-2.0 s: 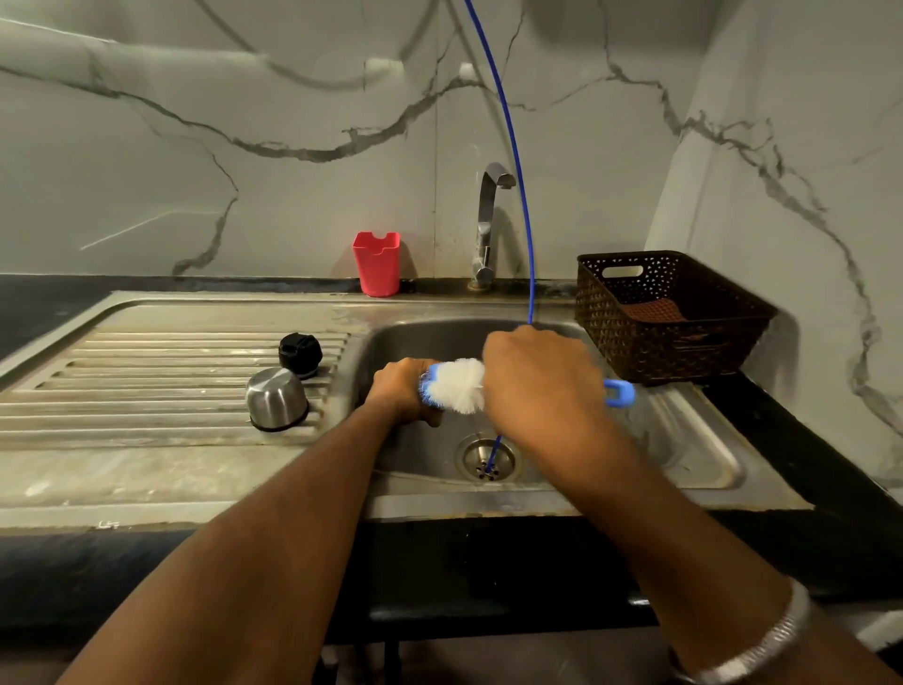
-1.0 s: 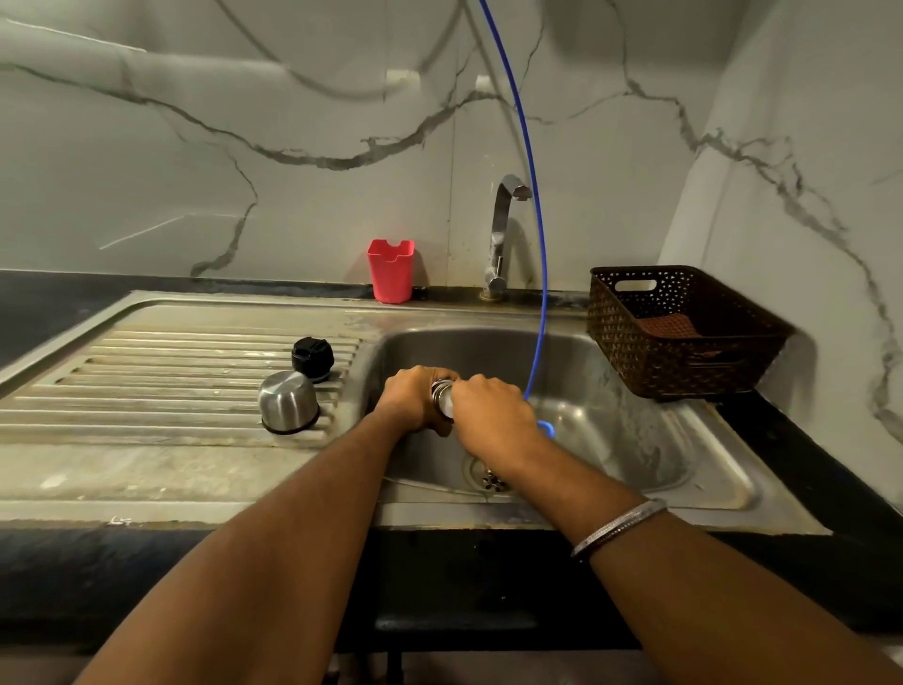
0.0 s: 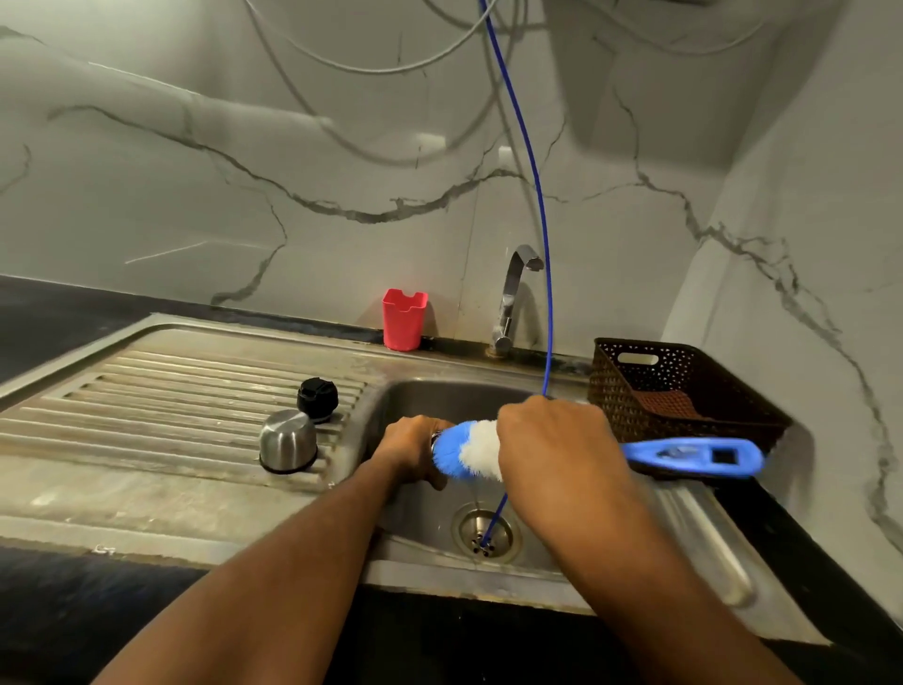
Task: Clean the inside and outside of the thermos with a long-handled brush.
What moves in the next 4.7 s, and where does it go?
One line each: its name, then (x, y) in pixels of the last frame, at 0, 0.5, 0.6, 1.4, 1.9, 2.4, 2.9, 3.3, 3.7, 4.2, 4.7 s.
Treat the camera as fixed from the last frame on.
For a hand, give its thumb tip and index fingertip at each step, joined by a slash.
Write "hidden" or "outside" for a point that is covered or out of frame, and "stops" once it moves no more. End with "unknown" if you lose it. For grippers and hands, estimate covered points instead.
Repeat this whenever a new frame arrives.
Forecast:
stainless steel thermos: (432, 452) (439, 447) (438, 446) (428, 449) (435, 461) (432, 462) (456, 447) (452, 452) (462, 452) (435, 468) (434, 469)
blue and white bottle brush: (494, 449) (520, 452) (560, 449) (525, 409) (502, 379) (502, 390) (516, 386) (514, 407) (518, 387) (511, 390) (511, 389)
left hand: (444, 484)/(449, 450) (450, 487)/(457, 446) (451, 489)/(460, 444) (457, 434)/(431, 396) (470, 411)/(448, 406) (470, 403)/(449, 405) (490, 408)/(471, 397) (490, 428)/(476, 400) (496, 406)/(476, 394) (486, 428)/(460, 409) (491, 432)/(465, 408)
right hand: (532, 447)/(532, 432) (544, 444)/(532, 425) (576, 440)/(567, 418) (509, 414)/(516, 385) (491, 390)/(478, 347) (497, 404)/(475, 364) (503, 380)/(505, 349) (516, 392)/(498, 387) (511, 379)/(511, 349) (505, 390)/(493, 349) (500, 394)/(495, 353)

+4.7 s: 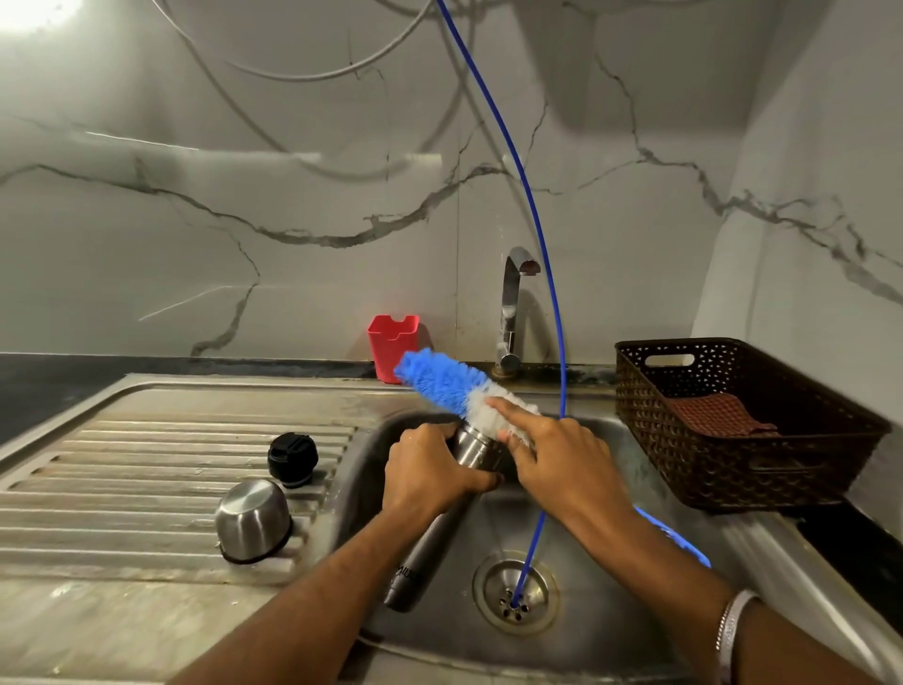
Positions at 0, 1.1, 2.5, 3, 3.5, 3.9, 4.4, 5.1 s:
stainless steel thermos: (437, 528) (451, 516) (475, 431) (474, 450) (462, 411) (478, 413) (480, 429) (450, 483)
blue and white bottle brush: (518, 421) (535, 437) (539, 439) (544, 444) (551, 418) (487, 446) (483, 449) (516, 483)
left hand: (501, 475)/(469, 447) (470, 442)/(453, 435) (421, 394)/(439, 424) (421, 402)/(429, 426) (384, 399)/(400, 408) (398, 398)/(417, 407) (416, 396)/(431, 421) (437, 444)/(414, 473)
right hand: (506, 429)/(494, 380) (523, 439)/(525, 395) (538, 439)/(540, 402) (543, 442)/(543, 406) (546, 425)/(549, 379) (477, 450)/(472, 397) (475, 452)/(471, 404) (519, 480)/(504, 444)

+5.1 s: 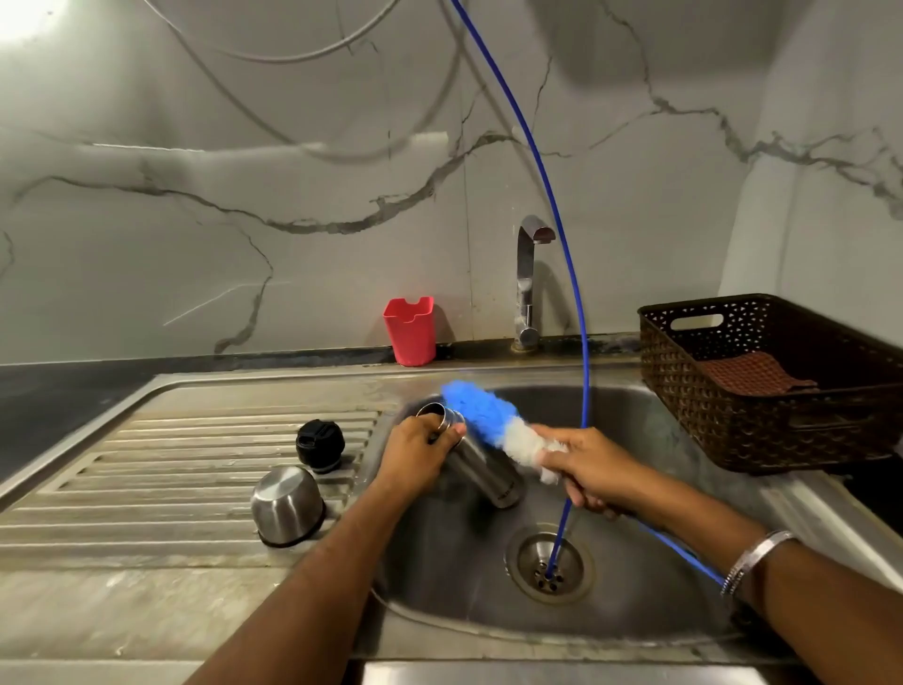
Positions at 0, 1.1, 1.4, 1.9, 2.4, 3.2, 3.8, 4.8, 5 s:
stainless steel thermos: (477, 460) (482, 472) (490, 484) (482, 474) (486, 474) (492, 477) (498, 479) (488, 479) (481, 467)
blue and white bottle brush: (543, 456) (527, 462) (530, 466) (552, 484) (551, 483) (537, 460) (532, 448) (559, 477) (531, 454)
left hand: (461, 422)/(440, 453) (447, 462)/(434, 466) (467, 427)/(448, 451) (448, 439)/(443, 437) (455, 445)/(450, 448) (451, 421)/(454, 432) (462, 438)/(465, 443) (448, 422)/(441, 443) (444, 414)/(438, 436)
right hand: (546, 453)/(529, 419) (523, 461)/(509, 430) (525, 467)/(512, 434) (540, 480)/(533, 472) (538, 482)/(532, 481) (534, 462)/(523, 434) (526, 451)/(512, 418) (561, 478)/(543, 451) (532, 458)/(519, 426)

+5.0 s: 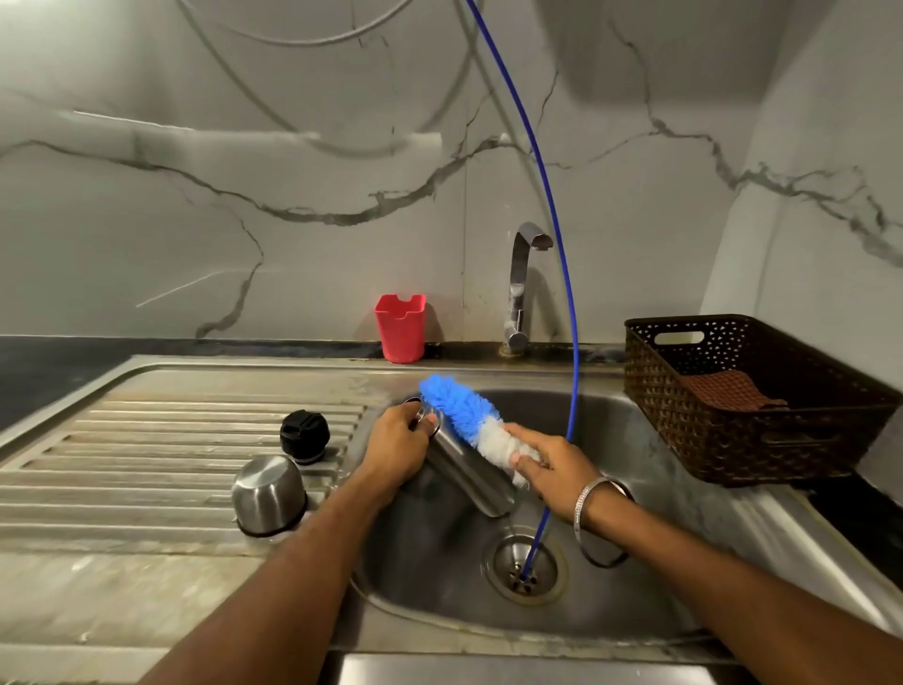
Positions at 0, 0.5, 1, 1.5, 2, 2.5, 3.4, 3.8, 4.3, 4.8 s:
stainless steel thermos: (466, 466) (465, 466) (473, 472) (473, 485) (469, 462) (482, 439) (511, 460) (486, 466) (469, 496) (473, 487)
blue and white bottle brush: (515, 456) (528, 471) (539, 477) (514, 461) (523, 459) (543, 471) (532, 425) (566, 387) (533, 403) (539, 412)
left hand: (431, 412)/(424, 434) (432, 413)/(431, 431) (442, 443)/(431, 447) (447, 426)/(422, 450) (445, 399)/(447, 403) (435, 370)/(434, 357) (505, 476)/(530, 414) (515, 468)/(482, 436) (508, 470)/(469, 451) (514, 459)/(475, 443)
right hand: (516, 460)/(504, 428) (526, 471)/(512, 445) (539, 480)/(525, 451) (508, 466)/(497, 429) (515, 460)/(502, 438) (530, 431)/(541, 476) (525, 433)/(534, 453) (550, 387)/(554, 361) (526, 405)/(515, 363) (531, 404)/(523, 386)

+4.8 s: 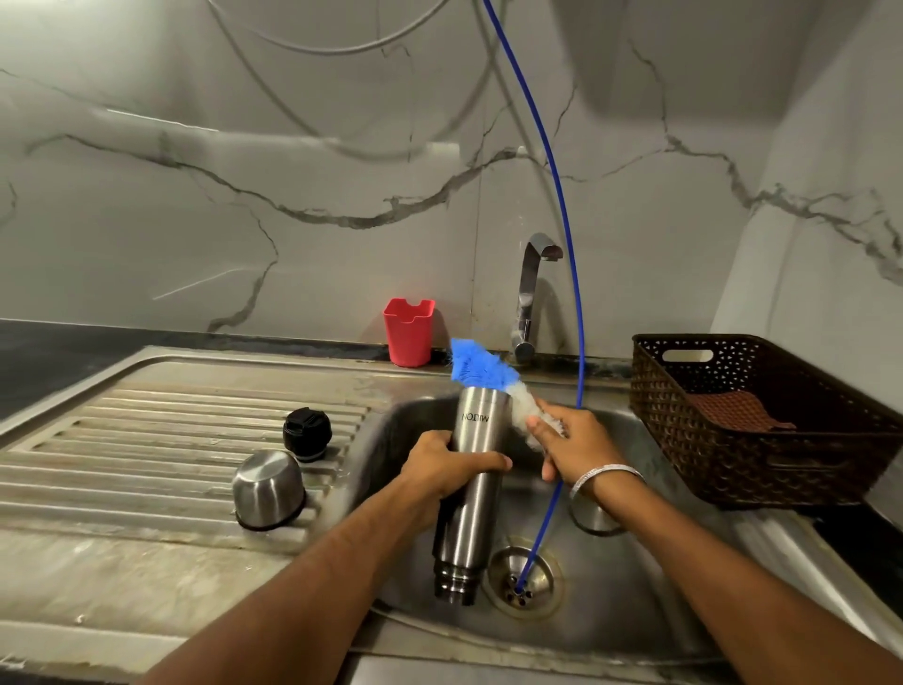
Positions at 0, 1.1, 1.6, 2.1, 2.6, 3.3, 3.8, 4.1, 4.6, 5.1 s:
stainless steel thermos: (471, 494) (475, 501) (464, 494) (479, 480) (472, 409) (456, 386) (493, 404) (501, 448) (491, 586) (461, 475)
blue and white bottle brush: (542, 422) (527, 404) (525, 404) (527, 389) (521, 418) (520, 422) (552, 432) (566, 430) (545, 448) (537, 416)
left hand: (513, 468)/(476, 450) (518, 455)/(479, 446) (506, 438)/(464, 426) (520, 443)/(483, 437) (500, 419)/(456, 371) (484, 380)/(434, 341) (510, 415)/(413, 317) (502, 460)/(494, 364) (485, 614)/(500, 547) (484, 471)/(468, 457)
right hand: (534, 414)/(526, 396) (520, 412)/(495, 373) (523, 413)/(502, 369) (529, 381)/(529, 354) (527, 396)/(511, 391) (528, 415)/(518, 397) (540, 427)/(536, 453) (544, 439)/(551, 441) (530, 459)/(535, 464) (533, 418)/(539, 378)

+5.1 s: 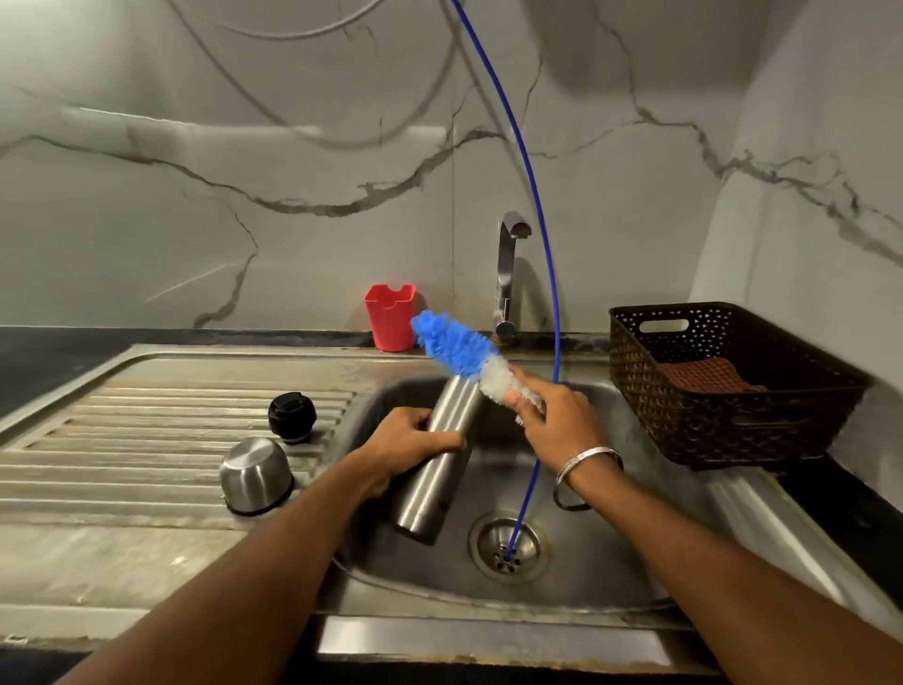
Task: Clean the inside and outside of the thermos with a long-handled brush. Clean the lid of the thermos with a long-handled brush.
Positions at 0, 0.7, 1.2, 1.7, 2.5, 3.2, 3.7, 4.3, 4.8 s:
stainless steel thermos: (443, 452) (449, 429) (461, 411) (377, 302) (312, 327) stops
blue and white bottle brush: (515, 391) (523, 385) (509, 384) (498, 414) (522, 371) (497, 357) (493, 357) (472, 372) (480, 371)
black thermos stopper lid: (291, 415) (291, 415) (291, 415) (291, 415) (291, 415) (304, 410) (438, 368) (438, 375) (453, 384)
left hand: (466, 446)/(451, 435) (470, 431)/(460, 400) (482, 419)/(466, 388) (408, 317)/(370, 286) (340, 336)/(281, 285) (306, 435)/(311, 403) (453, 385)/(431, 350) (457, 385)/(441, 359) (474, 396)/(455, 372)
right hand: (510, 393)/(516, 355) (529, 374)/(516, 382) (512, 370)/(506, 382) (477, 428)/(505, 401) (517, 398)/(532, 379) (532, 402)/(525, 408) (526, 403)/(511, 413) (493, 417)/(492, 427) (500, 418)/(503, 445)

